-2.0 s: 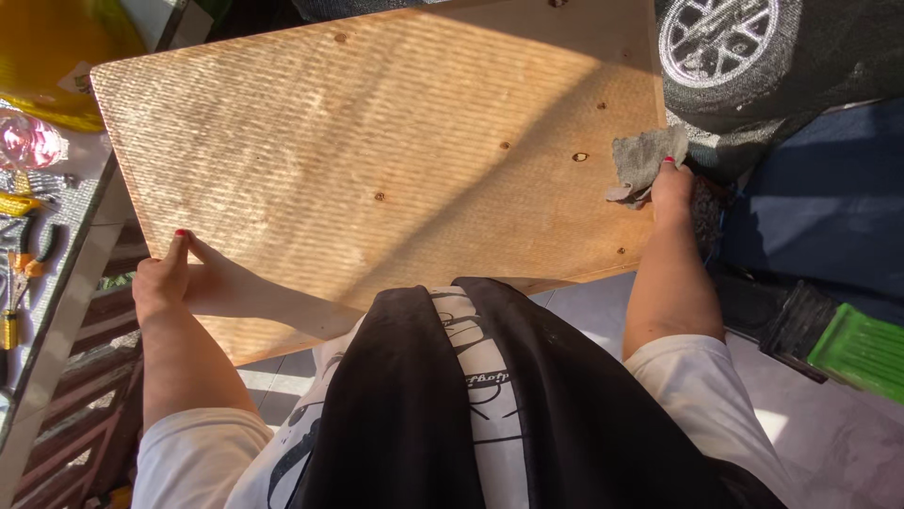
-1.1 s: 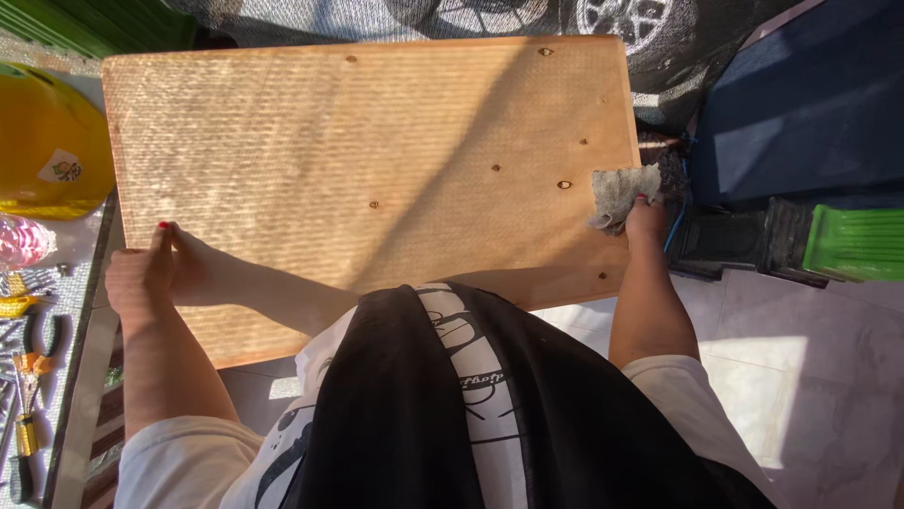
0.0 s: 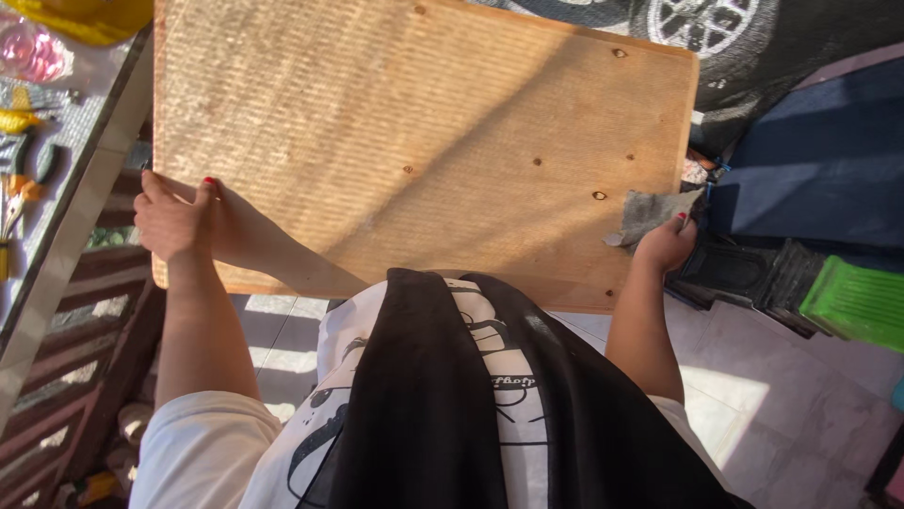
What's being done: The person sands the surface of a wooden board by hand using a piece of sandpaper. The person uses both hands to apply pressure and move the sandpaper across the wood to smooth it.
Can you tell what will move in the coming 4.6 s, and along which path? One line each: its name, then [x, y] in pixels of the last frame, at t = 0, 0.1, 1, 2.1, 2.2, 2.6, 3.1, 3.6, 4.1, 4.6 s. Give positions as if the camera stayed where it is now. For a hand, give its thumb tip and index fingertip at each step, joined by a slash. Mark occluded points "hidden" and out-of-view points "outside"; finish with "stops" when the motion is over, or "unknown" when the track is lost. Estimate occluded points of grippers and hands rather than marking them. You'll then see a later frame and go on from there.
grey piece of sandpaper: [653, 216] [639, 213] [300, 196] [222, 13] [220, 20] [239, 144] [307, 105] [274, 103] [242, 42] [243, 36]
left hand: [210, 185]/[146, 177] [218, 198]/[145, 185] [167, 200]/[157, 224] [176, 205]/[164, 232] [176, 206]/[164, 230] [178, 208]/[167, 234] [171, 204]/[165, 232] [169, 205]/[162, 236] [172, 206]/[166, 238] [174, 203]/[169, 226]
right hand: [684, 214]/[680, 211] [667, 199]/[658, 192] [312, 225]/[306, 204] [191, 18]/outside [194, 82]/[213, 5] [258, 124]/[263, 116] [309, 81]/[326, 77] [257, 120]/[270, 79] [182, 101]/[206, 25] [218, 58]/outside

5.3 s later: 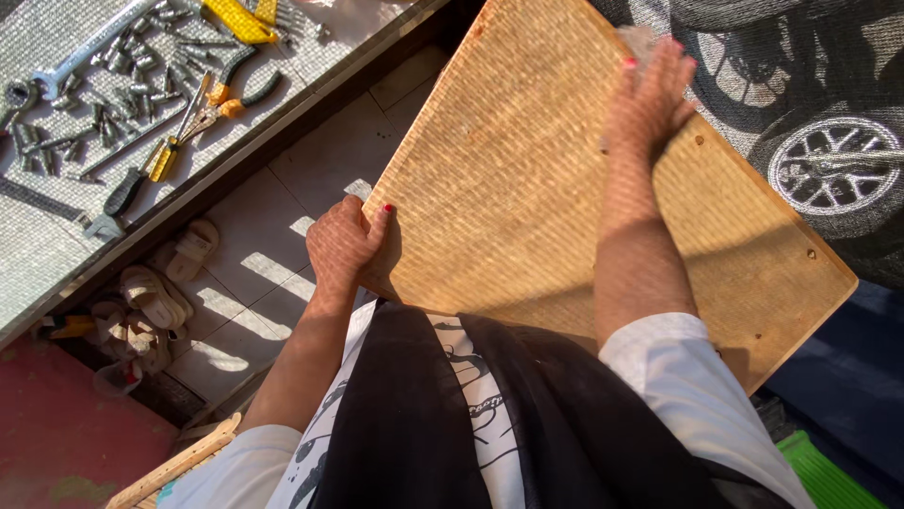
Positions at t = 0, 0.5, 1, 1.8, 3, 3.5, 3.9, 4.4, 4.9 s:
grey piece of sandpaper: [647, 78] [463, 122] [715, 199] hidden [346, 271] [603, 312] [567, 375] [570, 382] [722, 401]
left hand: [388, 208]/[360, 224] [389, 206]/[360, 222] [390, 205]/[361, 220] [390, 209]/[360, 222] [316, 299]/[310, 289] [392, 304]/[366, 264] [492, 336]/[490, 301] [571, 377]/[577, 380] [551, 348]/[543, 313]
right hand: [634, 65]/[672, 37] [454, 147]/[470, 102] [697, 160]/[737, 153] unknown

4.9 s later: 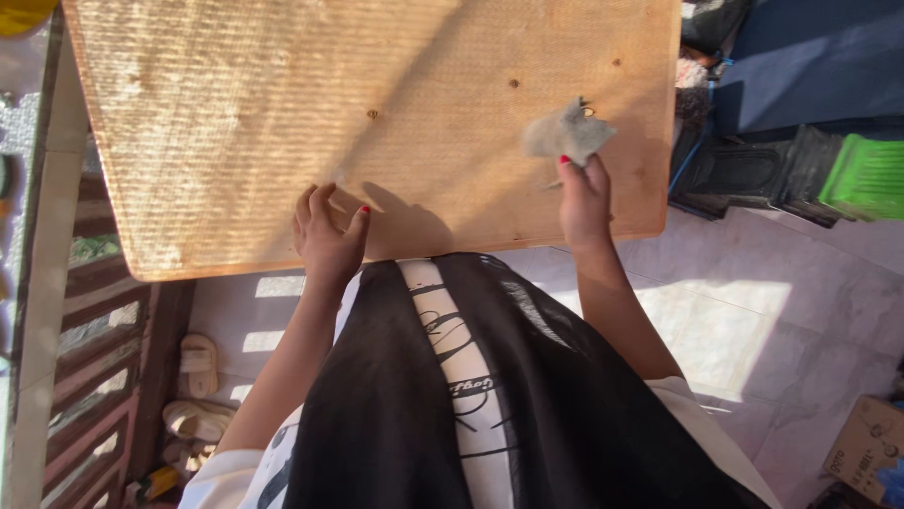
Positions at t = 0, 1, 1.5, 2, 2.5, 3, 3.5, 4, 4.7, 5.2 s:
rectangular wooden tabletop board: [379, 102] [379, 102] [379, 102] [379, 102] [379, 102] [379, 102] [379, 102] [374, 114] [419, 123] [436, 125]
grey piece of sandpaper: [568, 137] [611, 198] [613, 178] [581, 156] [566, 161] [599, 155] [651, 142] [660, 137] [667, 121] [685, 124]
left hand: [369, 213]/[337, 188] [417, 240]/[342, 186] [484, 212]/[415, 145] [486, 213]/[417, 144] [483, 210]/[417, 143] [486, 202]/[419, 142] [483, 204]/[424, 201] [521, 237]/[469, 250] [632, 233]/[634, 244] [642, 237]/[651, 254]
right hand: [551, 162]/[551, 138] [583, 227]/[595, 201] [594, 207]/[597, 182] [580, 171]/[589, 147] [557, 177]/[586, 136] [572, 199]/[590, 148] [652, 168]/[650, 140] [670, 91]/[657, 106] [656, 89]/[648, 92] [673, 87]/[664, 96]

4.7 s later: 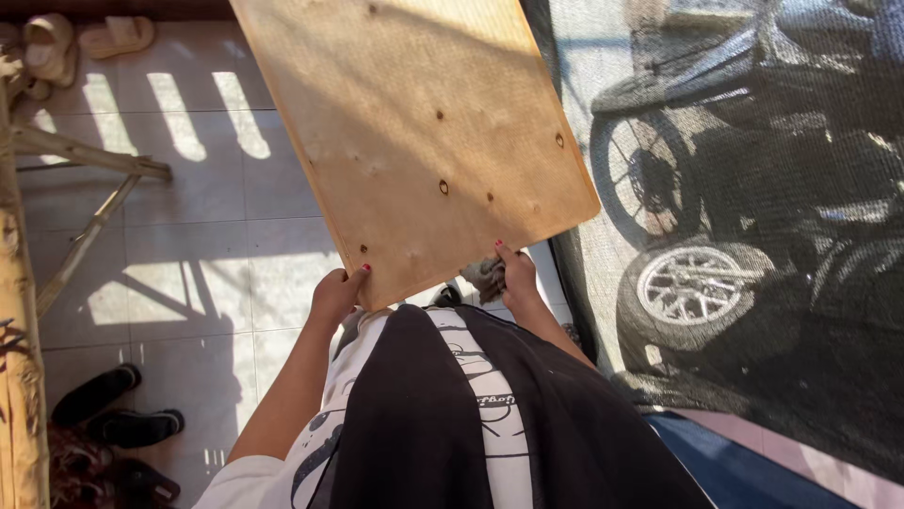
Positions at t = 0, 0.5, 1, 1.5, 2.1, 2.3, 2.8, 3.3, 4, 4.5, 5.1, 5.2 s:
rectangular wooden tabletop board: [381, 35] [384, 42] [389, 12] [388, 19] [343, 13] outside outside outside stops
grey piece of sandpaper: [486, 276] [490, 292] [498, 257] [485, 250] [437, 249] [413, 244] [351, 242] [413, 216] [421, 76] [391, 39] [369, 116] [374, 125]
left hand: [365, 265]/[360, 287] [364, 274]/[355, 306] [371, 235]/[360, 265] [355, 222]/[345, 253] [275, 192]/[267, 225] [247, 175]/[236, 207] [188, 152]/[177, 181] [185, 154]/[170, 166] [306, 142]/[230, 119] [310, 132]/[226, 115] stops
right hand: [502, 244]/[500, 246] [509, 255]/[502, 260] [513, 215]/[507, 226] [498, 209]/[495, 222] [436, 205]/[433, 219] [414, 199]/[409, 214] [363, 203]/[359, 217] [420, 199]/[417, 188] [400, 137]/[406, 94] [388, 115]/[379, 64] [377, 152]/[371, 125] [379, 153]/[373, 127]

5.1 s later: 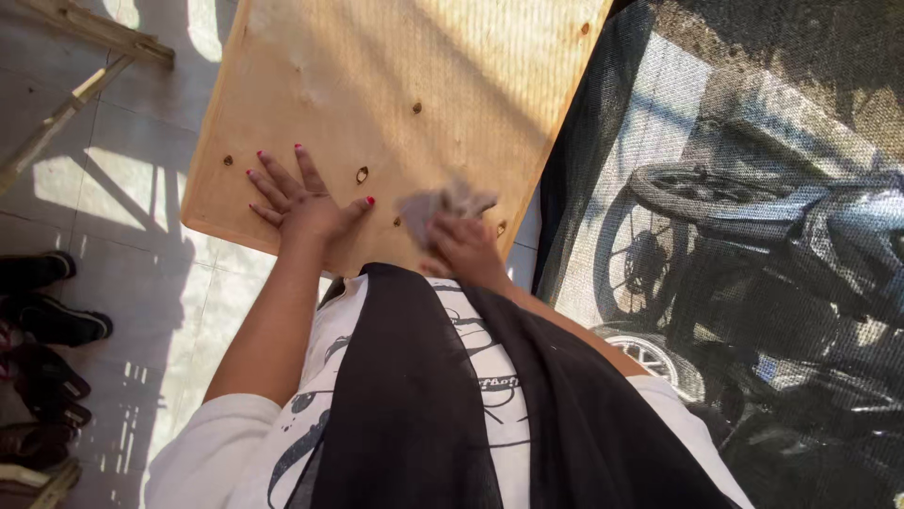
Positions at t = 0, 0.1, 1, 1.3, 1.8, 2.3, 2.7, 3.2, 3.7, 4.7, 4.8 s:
grey piece of sandpaper: [444, 213] [445, 225] [449, 212] [504, 201] [483, 166] [414, 121] [361, 18] [246, 131] [290, 195] [479, 215] [480, 210]
left hand: [376, 209]/[295, 150] [375, 210]/[296, 151] [395, 255]/[335, 226] [432, 264]/[371, 258] [428, 263]/[364, 256] [438, 261]/[369, 260] [486, 235]/[409, 266] [479, 235]/[402, 265] [480, 235]/[403, 266] [459, 311]/[426, 294] [462, 315]/[425, 294]
right hand: [437, 253]/[443, 225] [438, 254]/[443, 227] [460, 262]/[454, 225] [497, 255]/[491, 216] [497, 208]/[474, 185] [457, 173]/[419, 128] [381, 121]/[338, 59] [306, 201]/[240, 167] [347, 213]/[309, 214] [489, 213]/[472, 199] [489, 207]/[470, 192]

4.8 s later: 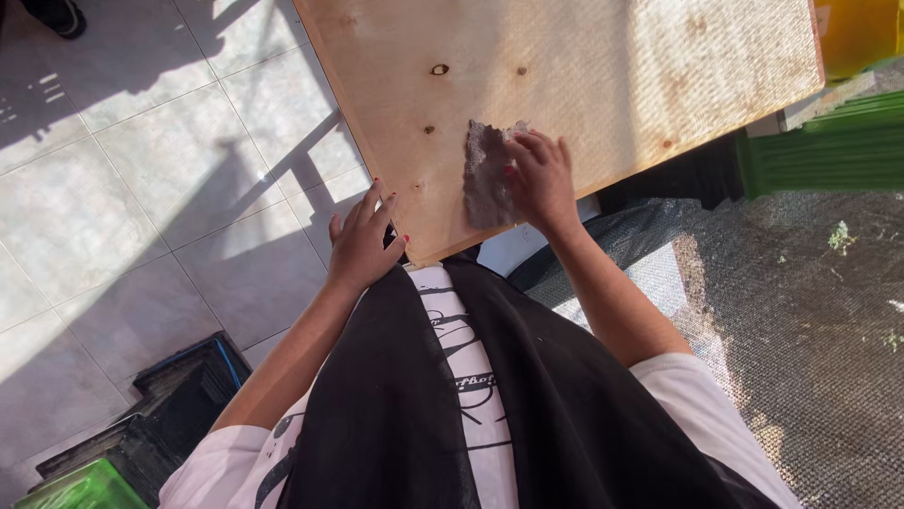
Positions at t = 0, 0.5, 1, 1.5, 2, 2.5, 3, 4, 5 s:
grey piece of sandpaper: [496, 173] [457, 186] [524, 177] [658, 164] [703, 128] [703, 85] [723, 19] outside outside
left hand: [403, 243]/[391, 199] [411, 253]/[392, 199] [456, 223]/[432, 191] [571, 191]/[555, 150] [589, 174]/[579, 129] [627, 118]/[604, 74] [639, 93]/[619, 50] [651, 88]/[616, 55] [652, 88]/[614, 53]
right hand: [504, 177]/[502, 151] [436, 224]/[447, 175] [517, 204]/[515, 175] [633, 184]/[661, 141] [673, 144]/[700, 107] [675, 117]/[685, 77] [700, 59]/[717, 5] outside [719, 26]/outside

